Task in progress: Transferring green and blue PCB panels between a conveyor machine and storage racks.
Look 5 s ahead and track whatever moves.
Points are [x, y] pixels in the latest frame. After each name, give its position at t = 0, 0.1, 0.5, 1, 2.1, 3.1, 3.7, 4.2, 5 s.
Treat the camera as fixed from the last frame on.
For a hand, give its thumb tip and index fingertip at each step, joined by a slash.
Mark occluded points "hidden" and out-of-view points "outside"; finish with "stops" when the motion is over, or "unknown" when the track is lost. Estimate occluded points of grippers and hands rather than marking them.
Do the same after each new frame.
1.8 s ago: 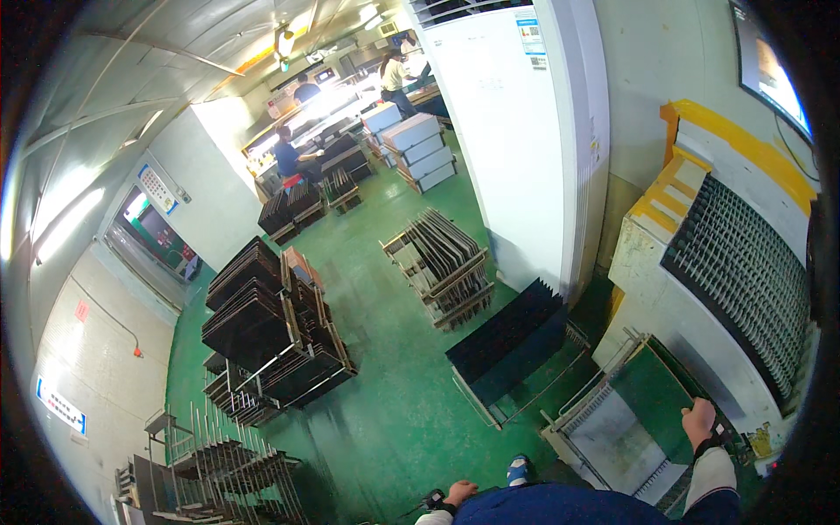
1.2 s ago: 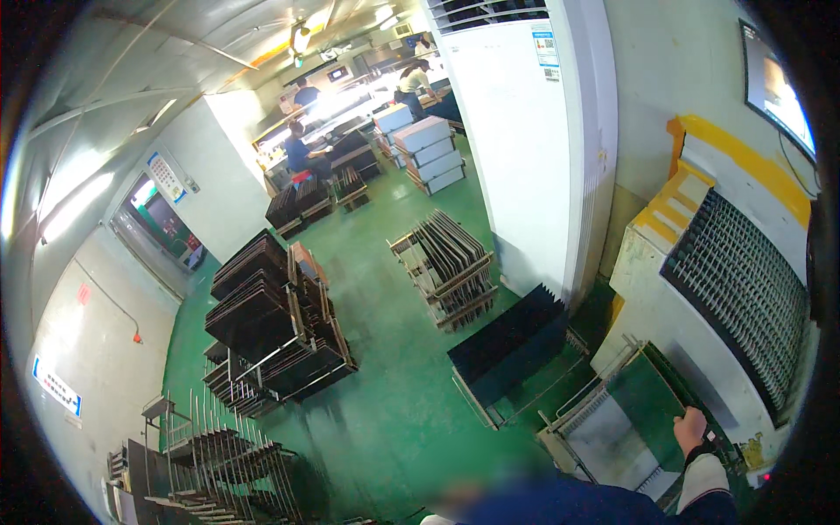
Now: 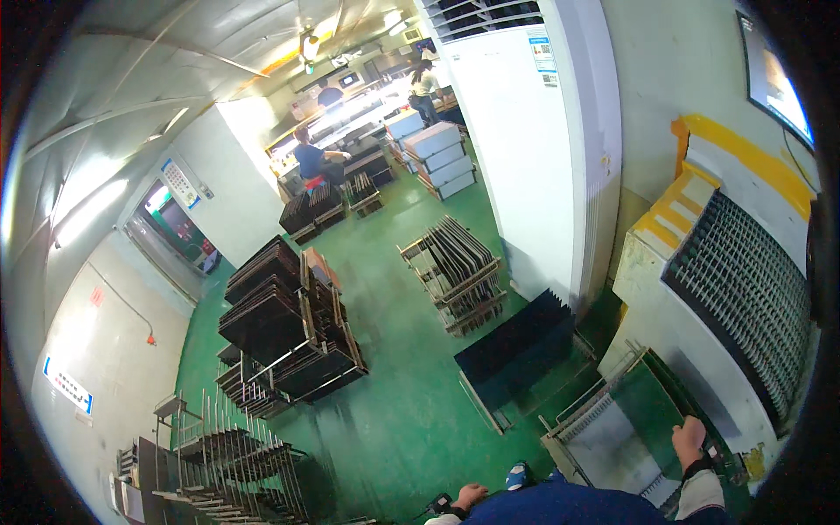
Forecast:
green PCB panel: [652, 415] [652, 415] [651, 402] [682, 395] [764, 299] [766, 261] [764, 261] [769, 265] [766, 250]
left hand: [487, 488]/[484, 491] [486, 488]/[484, 492] [491, 476]/[491, 479] [508, 472]/[504, 476] [497, 458]/[497, 459] [492, 478]/[491, 477] [482, 491]/[479, 489] [489, 477]/[486, 477] [492, 476]/[492, 474]
right hand: [677, 430]/[685, 428] [678, 430]/[685, 427] [677, 421]/[686, 416] [733, 404]/[748, 391] [762, 340]/[761, 342] [751, 293]/[759, 282] [750, 284]/[757, 274] [757, 291]/[765, 285] [709, 371]/[712, 362]

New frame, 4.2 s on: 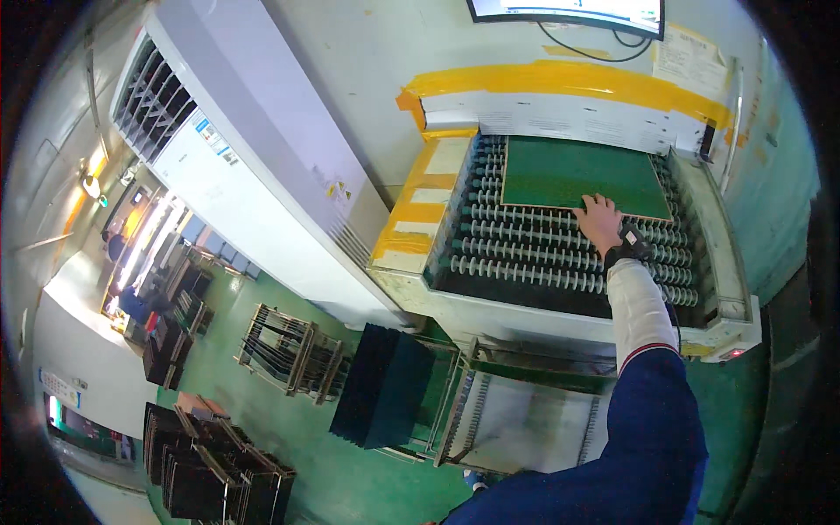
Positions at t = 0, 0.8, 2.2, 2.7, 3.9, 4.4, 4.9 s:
green PCB panel: [580, 177] [563, 167] stops
right hand: [578, 211]/[587, 197] [549, 346]/[547, 335] [560, 371]/[569, 358] stops

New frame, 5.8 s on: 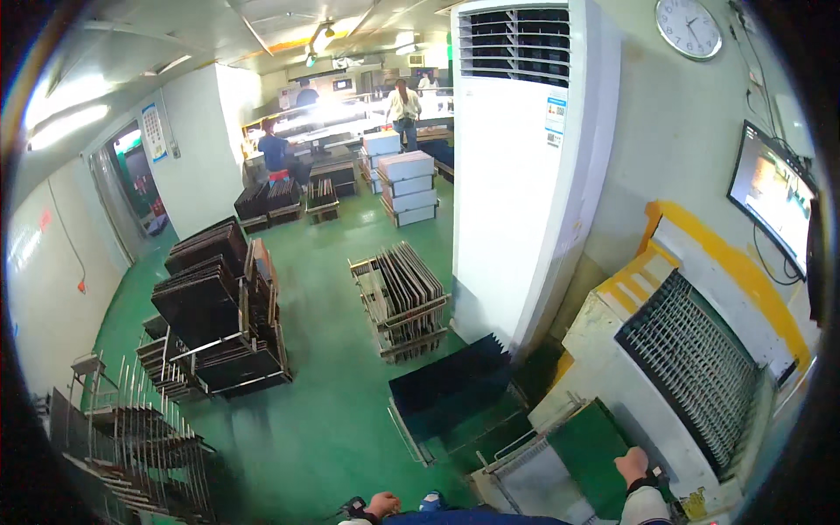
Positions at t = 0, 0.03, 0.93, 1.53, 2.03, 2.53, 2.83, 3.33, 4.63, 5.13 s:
green PCB panel: [593, 455] [593, 454] [594, 455] [630, 445] [716, 392] [706, 379] [708, 372] [714, 367] [725, 350] [725, 350]
left hand: [396, 501]/[399, 502] [396, 502]/[398, 503] [398, 510]/[397, 512] [420, 498]/[418, 499] [440, 484]/[436, 487] [429, 485]/[424, 483] [425, 488]/[420, 486] [422, 493]/[416, 492] [417, 498]/[410, 499] [425, 498]/[419, 501]
right hand: [618, 463]/[627, 461] [618, 462]/[627, 460] [620, 463]/[628, 460] [668, 451]/[683, 444] [737, 448]/[737, 441] [707, 412]/[706, 412] [708, 401]/[705, 402] [711, 400]/[703, 403] [692, 384]/[684, 391] [625, 454]/[630, 449]

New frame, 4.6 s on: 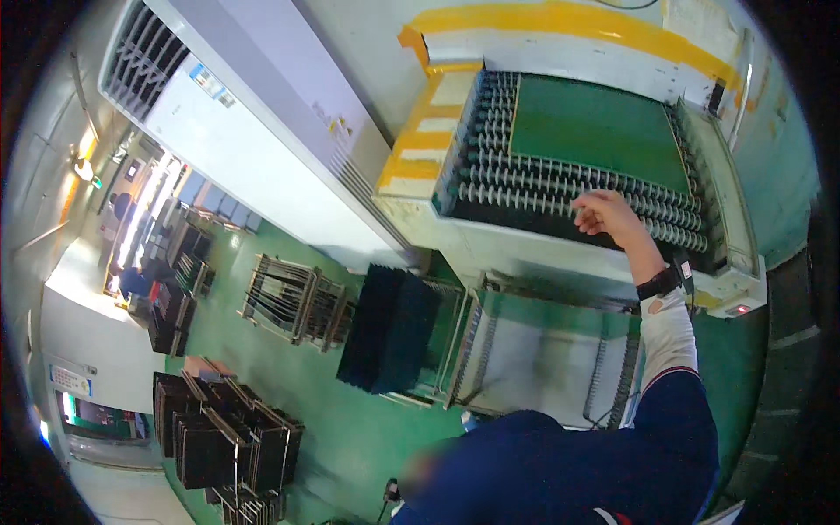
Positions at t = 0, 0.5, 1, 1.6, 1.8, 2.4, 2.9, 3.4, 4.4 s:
green PCB panel: [556, 316] [538, 315] [536, 313] [578, 255] [622, 230] [616, 261] [607, 246] [603, 233] [607, 215]
left hand: [432, 454]/[431, 456] [434, 453]/[434, 456] [437, 450]/[437, 453] [436, 444]/[437, 446] [436, 440]/[438, 443] [435, 429]/[432, 433] [435, 424]/[431, 428] [431, 429]/[429, 434] [430, 433]/[430, 434]
right hand: [580, 197]/[577, 208] [560, 310]/[565, 297] [566, 312]/[570, 305] [658, 276]/[662, 260] [691, 280]/[690, 266] [623, 322]/[625, 314] [602, 303]/[600, 301] [605, 288]/[604, 288] [606, 266]/[605, 266]

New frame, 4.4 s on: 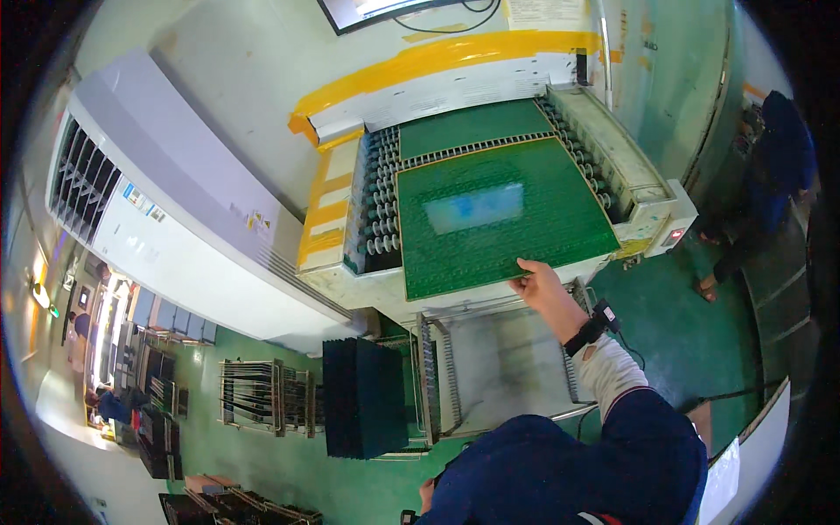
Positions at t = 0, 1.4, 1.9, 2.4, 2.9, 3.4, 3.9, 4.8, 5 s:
green PCB panel: [499, 217] [453, 208] stops
slotted metal PCB rack: [501, 367] [500, 364] [497, 371] [491, 383] [490, 386] [485, 390] stops
left hand: [436, 476]/[438, 477] [491, 443]/[487, 447] [500, 433]/[499, 442] [507, 441]/[510, 448] [510, 442]/[507, 449] [476, 446]/[471, 447] [454, 445]/[425, 442] stops
right hand: [520, 261]/[520, 262] [482, 310]/[484, 314] [476, 308]/[482, 302] [476, 313]/[482, 310] [476, 319]/[482, 314] [470, 329]/[474, 326] [463, 346]/[464, 342] [473, 332]/[470, 334] [510, 319]/[506, 318]

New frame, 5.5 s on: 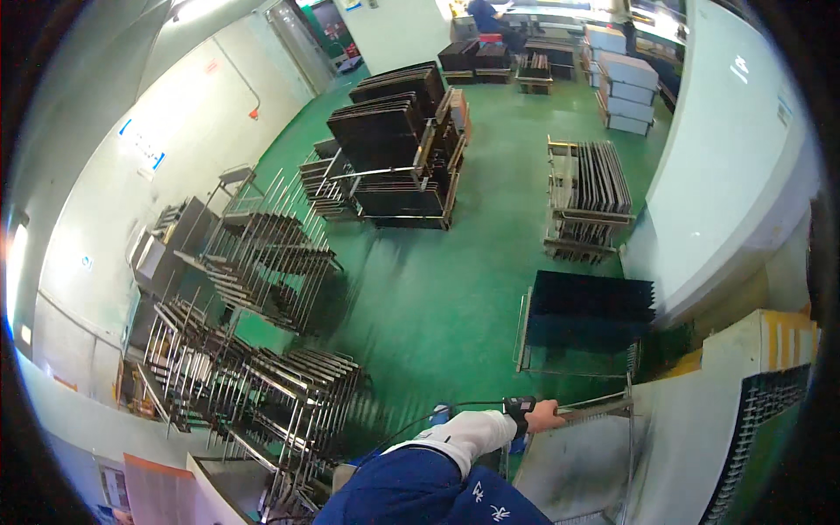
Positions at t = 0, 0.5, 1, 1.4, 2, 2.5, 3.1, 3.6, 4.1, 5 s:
slotted metal PCB rack: [575, 466] [530, 424] [412, 360] [369, 320] [295, 234] [199, 189] [192, 199] [205, 215] [223, 194] hidden
left hand: [558, 420]/[550, 411] [483, 396]/[478, 398] [345, 356]/[350, 362] [307, 347]/[313, 355] [248, 292]/[248, 293] [172, 267]/[171, 267] [164, 255]/[166, 254] [182, 261]/[181, 264] [187, 247]/[186, 252] [307, 184]/[307, 181]
right hand: outside [581, 451]/[590, 451] [513, 377]/[521, 380] [478, 314]/[487, 314] [385, 201]/[391, 200] [254, 145]/[258, 139] [211, 159]/[218, 154] [234, 180]/[240, 175] [266, 191]/[269, 189] [437, 296]/[437, 302]

